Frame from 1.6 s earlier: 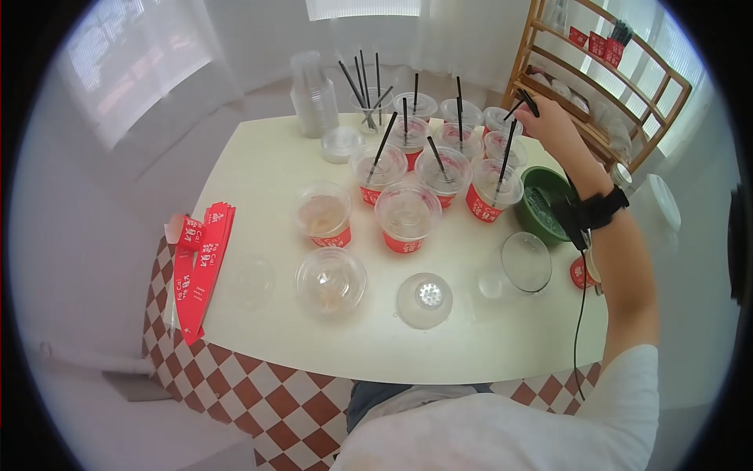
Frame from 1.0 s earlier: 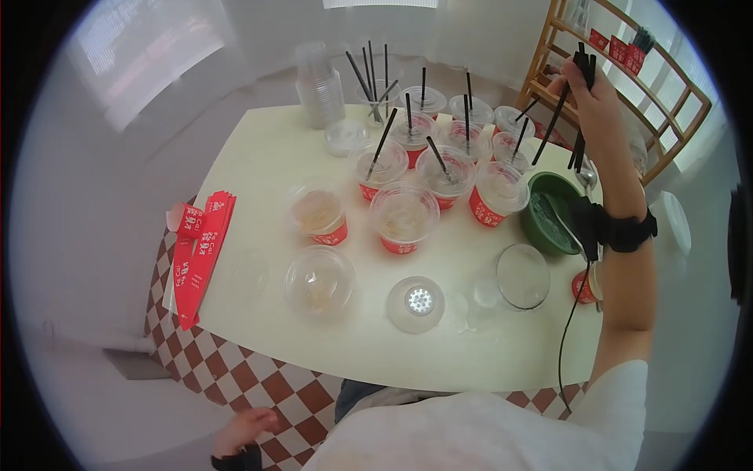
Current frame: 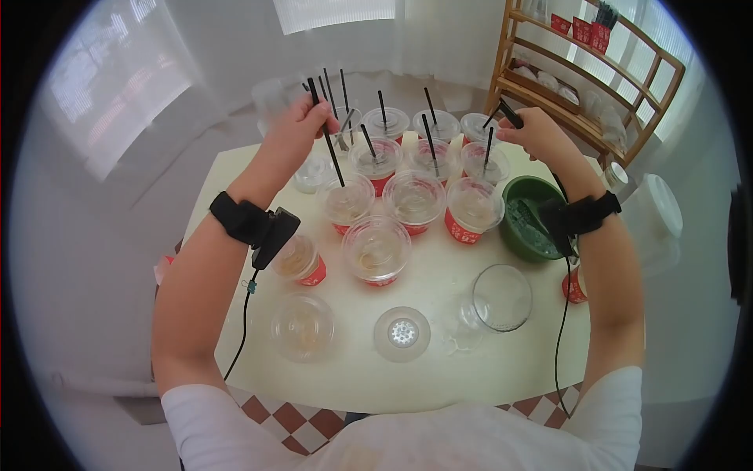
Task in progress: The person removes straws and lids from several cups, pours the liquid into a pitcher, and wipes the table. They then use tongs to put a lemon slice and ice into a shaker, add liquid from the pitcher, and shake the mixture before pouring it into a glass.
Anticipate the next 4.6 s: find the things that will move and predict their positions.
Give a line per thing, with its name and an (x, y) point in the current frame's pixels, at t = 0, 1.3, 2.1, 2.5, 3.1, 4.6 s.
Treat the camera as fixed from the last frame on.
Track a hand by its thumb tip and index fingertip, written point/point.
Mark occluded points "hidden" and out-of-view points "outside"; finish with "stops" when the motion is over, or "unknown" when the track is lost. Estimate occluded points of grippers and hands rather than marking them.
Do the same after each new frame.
bunch of black straws: (511, 114) (438, 62) (370, 118) (358, 128) (312, 79) (343, 119)
left hand: (328, 104)/(335, 117) (373, 70)/(371, 75) (372, 81)/(384, 76) (370, 104)/(375, 101) (314, 68)/(316, 71) (318, 359)/(326, 325)
right hand: (499, 132)/(505, 131) (406, 48)/(423, 58) (343, 56)/(347, 65) (324, 67)/(328, 77) (444, 20)/(434, 30) (332, 388)/(345, 317)

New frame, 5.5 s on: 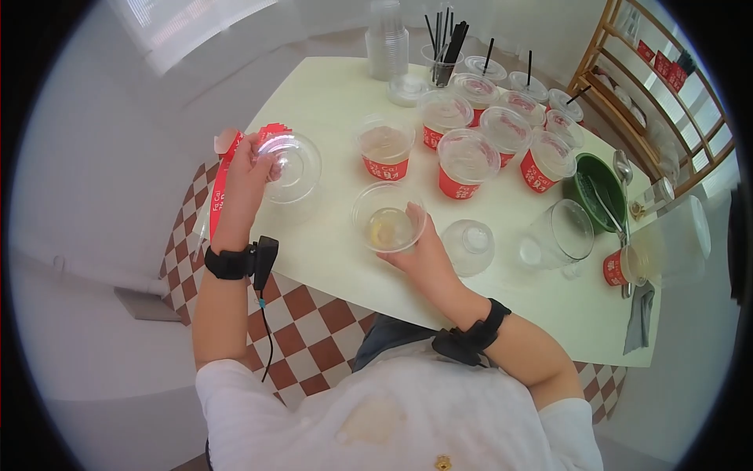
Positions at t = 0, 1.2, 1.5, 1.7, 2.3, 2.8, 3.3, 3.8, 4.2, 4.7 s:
clear plastic cup: (388, 220) (385, 217) (385, 217) (399, 215) (642, 180) (624, 195) (618, 181) (637, 171) (653, 175) (590, 206)
clear plastic cup: (386, 146) (386, 146) (386, 146) (386, 146) (386, 146) (398, 157) (394, 146) stops
clear plastic lid: (287, 167) hidden hidden (298, 204) stops
clear plastic lid: (386, 135) (398, 138) (345, 99) (294, 163) hidden hidden hidden hidden hidden (299, 204)
clear plastic lid: (469, 153) (469, 153) (469, 153) (469, 153) (469, 153) (469, 153) (474, 153) (469, 153) (471, 143) (348, 95)
red paper cup sleeve: (385, 166) (385, 166) (385, 166) (385, 166) (385, 166) (401, 175) hidden hidden hidden (394, 171)
left hand: (274, 153)/(274, 140) (390, 141)/(397, 129) (315, 83)/(316, 75) (278, 147)/(280, 140) (399, 163)/(407, 135) (412, 166)/(417, 147) (477, 178)/(490, 156) (467, 182)/(474, 170) (474, 162)/(477, 151) (311, 77)/(310, 66)
right hand: (381, 255)/(412, 204) (373, 253)/(415, 189) (375, 249)/(407, 197) (384, 255)/(414, 191) (640, 178)/(649, 169) (619, 208)/(636, 184) (623, 188)/(621, 167) (636, 188)/(647, 153) (652, 196)/(659, 164) (561, 274)/(586, 169)

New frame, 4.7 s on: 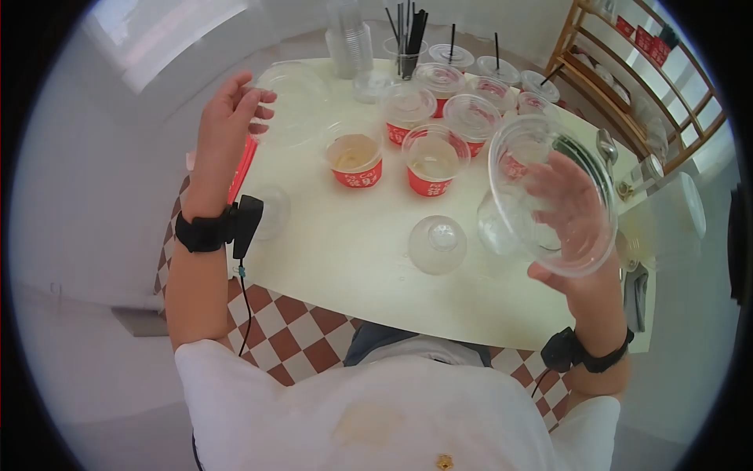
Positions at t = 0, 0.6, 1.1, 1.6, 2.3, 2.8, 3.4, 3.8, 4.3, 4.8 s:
clear plastic cup: (553, 197) (332, 219) (330, 211) stops
clear plastic cup: (354, 154) (354, 154) (354, 154) (353, 151) (343, 144) (324, 70) (596, 101) (616, 168) (600, 165) (608, 150)
clear plastic lid: (294, 104) (263, 210) stops
red paper cup sleeve: (358, 172) (358, 172) (358, 172) (359, 172) (360, 172) (356, 165) (356, 165) (353, 160) (270, 121) (262, 122)
left hand: (255, 91)/(257, 78) (265, 165)/(257, 149) (336, 134)/(327, 127) (334, 150)/(326, 118) (334, 164)/(314, 113) (337, 94)/(305, 43) (488, 85)/(478, 49) (332, 146)/(329, 135) (244, 122)/(244, 110) (243, 111)/(230, 104)
right hand: (518, 278)/(551, 153) (325, 253)/(349, 191) (418, 246)/(439, 168) (396, 180)/(383, 121) (335, 163)/(339, 103) (308, 78)/outside (615, 87)/(602, 59) (608, 172)/(635, 152) (601, 193)/(616, 139) (603, 180)/(610, 119)

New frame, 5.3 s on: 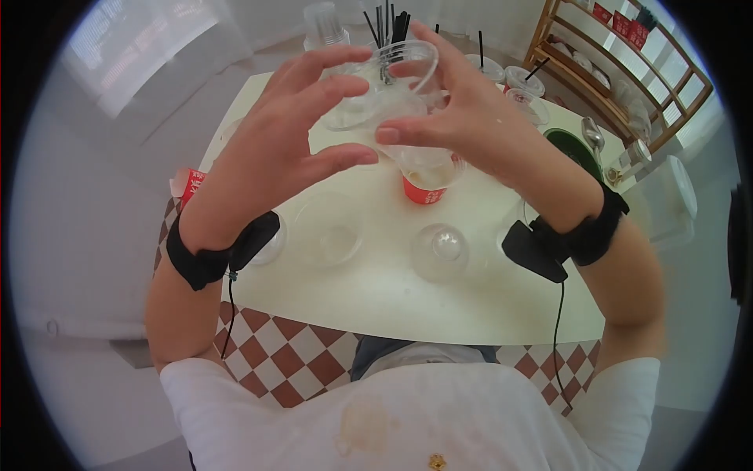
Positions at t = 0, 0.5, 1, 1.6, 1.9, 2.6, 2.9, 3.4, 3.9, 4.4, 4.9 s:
clear plastic cup: (328, 232) (328, 232) (335, 211) (305, 146) stops
clear plastic cup: (382, 88) (321, 204) (332, 198) (303, 139) stops
clear plastic cup: (428, 171) (428, 171) (427, 164) (426, 162) (461, 112) (576, 143) (575, 142) (583, 129) (501, 48) (296, 92) (301, 132)
red paper cup sleeve: (425, 191) (425, 191) (424, 189) (426, 196) (426, 188) (271, 200) (239, 221) (236, 165) (242, 121) (234, 117) (231, 117)
left hand: (365, 139)/(360, 86) (305, 247)/(304, 238) (319, 243)/(314, 240) (349, 179)/(345, 147) (404, 204)/(409, 177) (259, 233)/(252, 227) (232, 247)/(226, 240) (229, 182)/(225, 178) (228, 123)/(228, 124) stops
right hand: (381, 137)/(416, 32) (470, 196)/(464, 174) (462, 188)/(463, 176) (461, 163)/(459, 162) (511, 107)/(512, 103) (599, 144)/(602, 151) (597, 148)/(599, 155) (607, 144)/(606, 151) (530, 57)/(538, 60) (331, 103)/(328, 101) (353, 108)/(356, 86)

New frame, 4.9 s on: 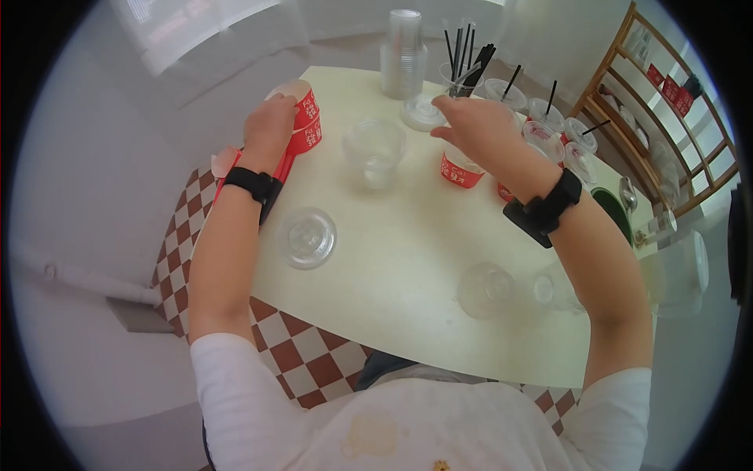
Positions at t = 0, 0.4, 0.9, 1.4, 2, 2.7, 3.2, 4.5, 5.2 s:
clear plastic cup: (464, 161) (467, 159) (465, 162) (456, 201) (471, 211) (464, 220) (460, 213) (646, 208) (635, 221)
clear plastic lid: (469, 143) (469, 144) (467, 147) (458, 187) (471, 191) (462, 164) (367, 222) (310, 235) (310, 235)
red paper cup sleeve: (461, 173) (461, 174) (462, 177) (451, 219) (462, 231) (460, 239) (457, 238) (448, 232) (402, 247)
left hand: (291, 109)/(287, 112) (296, 120)/(292, 122) (304, 126)/(309, 114) (373, 150)/(371, 123) (471, 226)/(481, 175) (468, 178)/(461, 151) (360, 215)/(348, 191) (465, 261)/(415, 187) (418, 268)/(370, 217)
right hand: (438, 134)/(445, 111) (459, 153)/(459, 109) (452, 177)/(443, 121) (460, 228)/(449, 155) (464, 242)/(482, 200) (452, 240)/(480, 184) (452, 241)/(469, 192) (654, 212)/(649, 188) (627, 242)/(644, 211)

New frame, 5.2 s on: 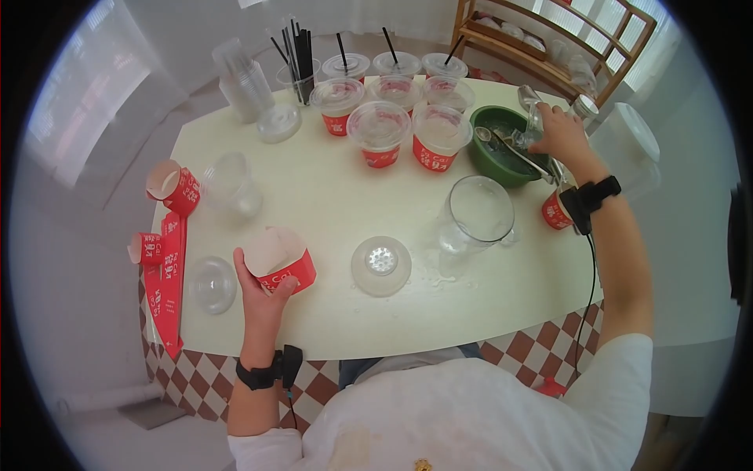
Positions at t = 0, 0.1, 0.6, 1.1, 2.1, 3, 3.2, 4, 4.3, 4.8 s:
clear plastic cup: (535, 122) (533, 118) (447, 56) (200, 159) (225, 175) stops
red paper cup sleeve: (279, 263) (279, 261) (292, 265) (199, 282) (171, 253) (184, 247) stops
clear shaker cup: (474, 218) (474, 218) (474, 218) (474, 218) (474, 218) (475, 218) (535, 245) (599, 243) stops
clear shaker strainer top: (381, 265) (381, 265) (381, 265) (381, 265) (381, 265) (398, 263) (435, 271) (548, 258) stops
left hand: (293, 277)/(244, 248) (290, 278)/(238, 250) (298, 294)/(249, 260) (204, 303)/(160, 293) (181, 253)/(139, 232) (404, 278)/(407, 247) (442, 287)/(446, 259) (549, 241)/(557, 227) (567, 206)/(569, 199) (534, 189)/(538, 171)
right hand: (536, 148)/(543, 108) (539, 140)/(534, 104) (435, 45)/(456, 39) (191, 188)/(214, 131) (380, 155)/(373, 97) (486, 253)/(495, 247) (549, 276)/(558, 272) (617, 268)/(636, 251) (626, 278)/(643, 262) (628, 304)/(632, 285)

